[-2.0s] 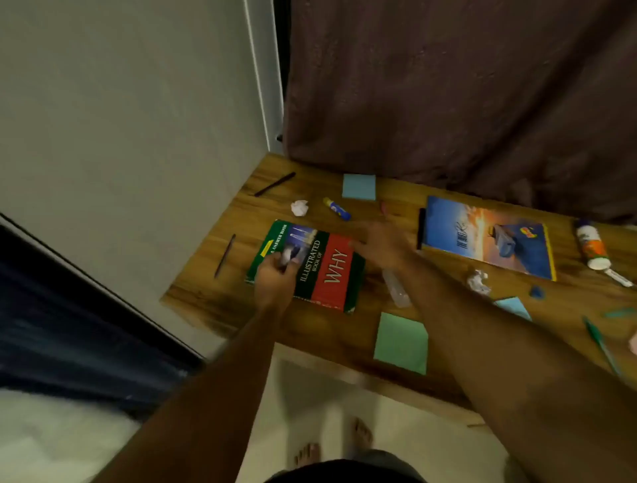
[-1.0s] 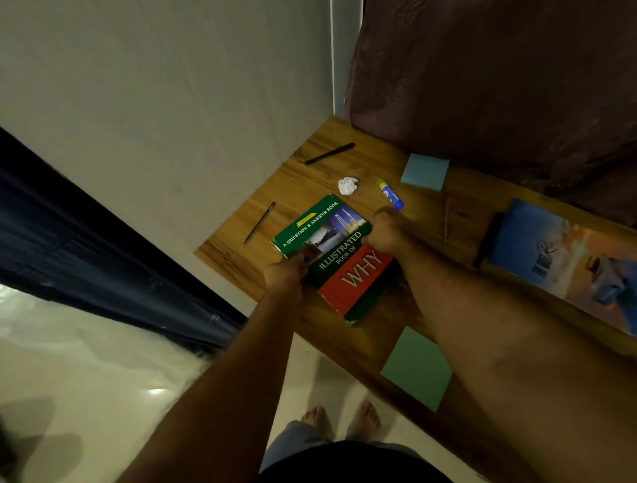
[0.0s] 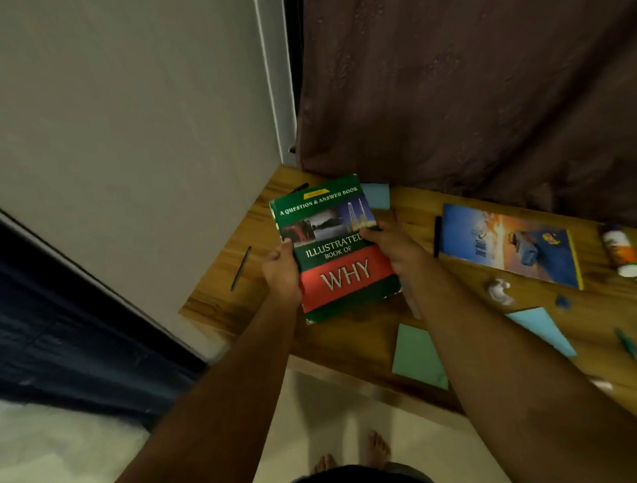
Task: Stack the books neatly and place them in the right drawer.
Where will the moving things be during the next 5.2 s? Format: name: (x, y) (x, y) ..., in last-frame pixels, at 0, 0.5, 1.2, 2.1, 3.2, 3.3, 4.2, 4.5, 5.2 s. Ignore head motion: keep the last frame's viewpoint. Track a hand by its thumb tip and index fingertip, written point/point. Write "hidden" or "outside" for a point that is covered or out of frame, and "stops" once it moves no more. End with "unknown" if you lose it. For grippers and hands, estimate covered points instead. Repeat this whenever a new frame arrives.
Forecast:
green and red WHY book: (334, 249) (424, 217) outside (566, 223) (511, 238) (519, 238) (534, 226) (540, 218) (611, 231)
blue sunset-cover notebook with yellow edge: (510, 245) (510, 245) (510, 245) (510, 245) (510, 245) (510, 245) outside outside outside
left hand: (294, 244)/(296, 252) (387, 185)/(386, 187) (578, 209)/(578, 213) (532, 249)/(524, 256) unknown
right hand: (359, 229)/(359, 227) (455, 218)/(458, 218) outside (583, 195)/(563, 181) (506, 213)/(501, 206) (502, 215)/(500, 210) (523, 206)/(513, 198) (531, 192)/(522, 187) (626, 203)/(619, 196)

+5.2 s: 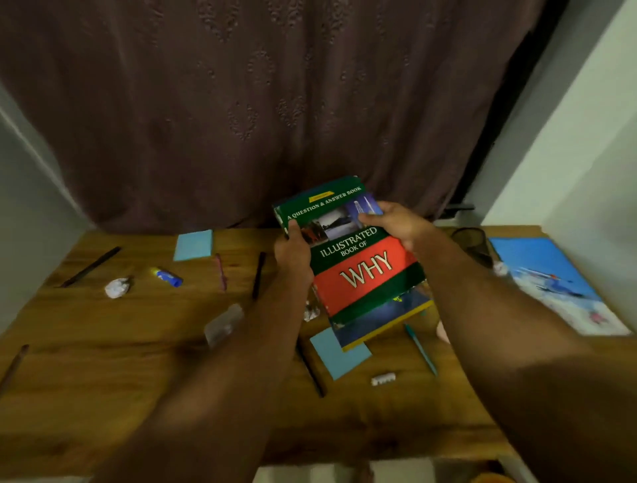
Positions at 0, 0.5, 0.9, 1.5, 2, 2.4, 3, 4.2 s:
green and red WHY book: (348, 247) (505, 251) outside outside (593, 274) (571, 274) (573, 278) outside
blue sunset-cover notebook with yellow edge: (380, 319) (534, 348) outside outside outside (622, 318) (629, 327) outside
light blue and white notebook: (557, 284) (557, 284) (557, 284) (557, 284) (557, 284) hidden hidden outside
left hand: (295, 221)/(303, 236) (458, 232)/(458, 238) (592, 301)/(585, 296) (596, 304)/(596, 303) (552, 278)/(541, 277) (552, 275)/(527, 273) (546, 271)/(533, 275) outside/(620, 263)
right hand: (359, 220)/(357, 215) (527, 222)/(525, 221) outside outside (600, 265)/(601, 260) (577, 267)/(582, 266) (576, 267)/(583, 270) outside

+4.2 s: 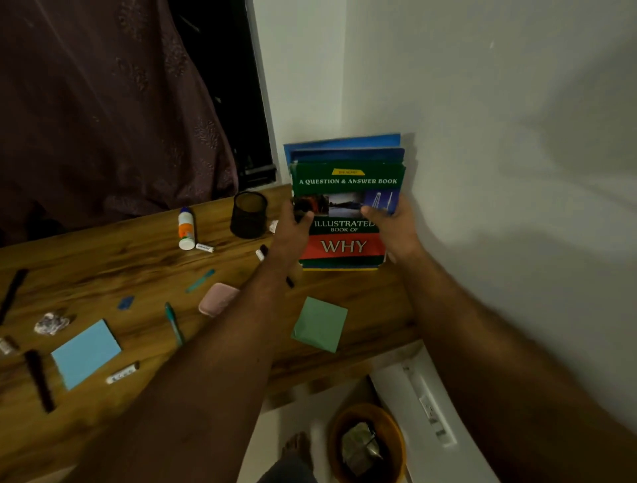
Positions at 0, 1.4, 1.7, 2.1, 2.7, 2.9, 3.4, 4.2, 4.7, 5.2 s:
green and red WHY book: (345, 217) (350, 220) (346, 238) (345, 246) (342, 244) (339, 242) (344, 242) stops
blue sunset-cover notebook with yellow edge: (346, 155) (345, 150) (321, 193) (318, 203) stops
left hand: (313, 211)/(306, 200) (322, 223)/(317, 213) (323, 242)/(323, 245) (326, 247)/(323, 251) (326, 247)/(325, 248) (324, 244)/(328, 246) (353, 284)/(353, 288) (307, 420)/(306, 399) (300, 415)/(306, 394) (294, 419)/(298, 388)
right hand: (362, 210)/(372, 195) (369, 221)/(382, 205) (359, 225)/(368, 211) (356, 231)/(366, 221) (354, 248)/(356, 239) (356, 251)/(360, 241) (355, 295)/(359, 293) (354, 389)/(337, 401) (362, 373)/(323, 375) (362, 386)/(364, 393)

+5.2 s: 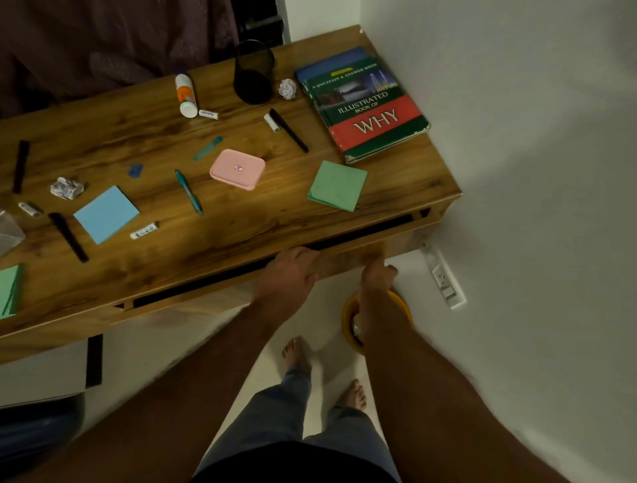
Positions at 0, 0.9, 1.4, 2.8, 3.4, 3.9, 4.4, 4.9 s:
green and red WHY book: (364, 106) (364, 106) (364, 106) (360, 109) (364, 96) (376, 78) (398, 184) (435, 262)
blue sunset-cover notebook with yellow edge: (331, 64) (331, 64) (331, 64) (332, 60) (335, 49) outside (372, 88) hidden
wooden drawer: (274, 274) (276, 302) (276, 317) (269, 331) stops
left hand: (314, 269)/(317, 245) (323, 297)/(316, 296) (337, 348)/(333, 336) (338, 87)/(339, 101) (342, 77)/(340, 87) (331, 44)/(325, 50) (345, 170)/(348, 165) (387, 277)/(390, 274)
right hand: (380, 251)/(381, 262) (351, 289)/(358, 280) (366, 340)/(369, 321) (372, 108)/(380, 95) (378, 103)/(384, 94) (402, 42)/(406, 77) (434, 168)/(440, 182) (467, 259)/(479, 265)

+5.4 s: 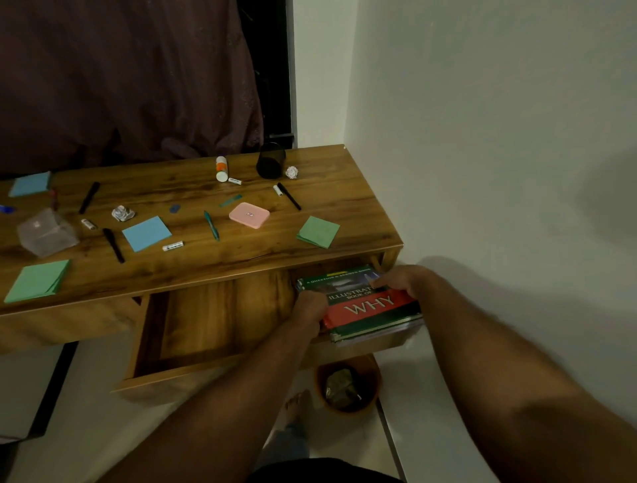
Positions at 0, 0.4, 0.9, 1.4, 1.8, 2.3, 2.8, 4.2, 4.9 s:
green and red WHY book: (356, 299) (337, 294) (331, 285) (331, 295) (336, 293) stops
wooden drawer: (259, 324) (259, 324) (259, 324) (259, 324) (259, 324) (259, 324) (259, 324) (273, 335) (264, 311)
left hand: (331, 293)/(331, 295) (305, 288)/(307, 289) (303, 273)/(305, 272) (306, 286)/(310, 288) (306, 285)/(304, 285) (308, 292)/(306, 296) (318, 316)/(315, 311) (308, 369)/(312, 359) (295, 320)/(294, 296)
right hand: (369, 287)/(379, 291) (345, 277)/(357, 283) (344, 262)/(349, 267) (347, 276)/(354, 276) (349, 283)/(350, 282) (351, 303)/(349, 301) (347, 334)/(351, 310) (336, 365)/(340, 361) (322, 312)/(320, 291)

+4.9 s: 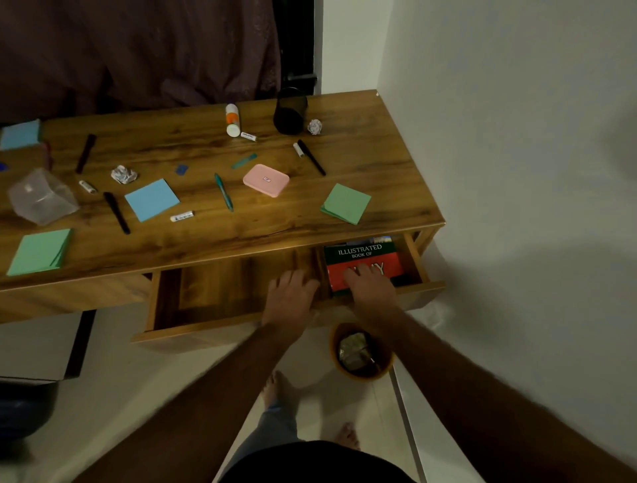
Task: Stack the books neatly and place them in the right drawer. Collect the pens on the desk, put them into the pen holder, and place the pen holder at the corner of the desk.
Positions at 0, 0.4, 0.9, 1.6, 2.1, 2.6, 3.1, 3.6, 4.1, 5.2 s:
wooden drawer: (284, 294) (276, 277) (258, 267) (269, 264) (269, 264) hidden hidden hidden hidden hidden
black mesh pen holder: (291, 112) (291, 112) (291, 112) (291, 112) (291, 112) (291, 112) (289, 115) (262, 105) (209, 133) (239, 140)
left hand: (318, 308)/(317, 280) (310, 267)/(310, 230) (301, 246)/(307, 232) (273, 202)/(271, 195) (230, 162)/(229, 161) (255, 112)/(251, 112) (247, 114)/(243, 116) (239, 115)/(229, 111) (214, 130)/(189, 111) (245, 142)/(221, 118)
right hand: (349, 299)/(346, 276) (341, 267)/(335, 242) (336, 248)/(333, 235) (290, 208)/(295, 208) (259, 153)/(263, 161) (286, 89)/(301, 100) (269, 92)/(303, 81) (242, 84)/(267, 73) (192, 131)/(215, 94) (314, 148)/(317, 151)

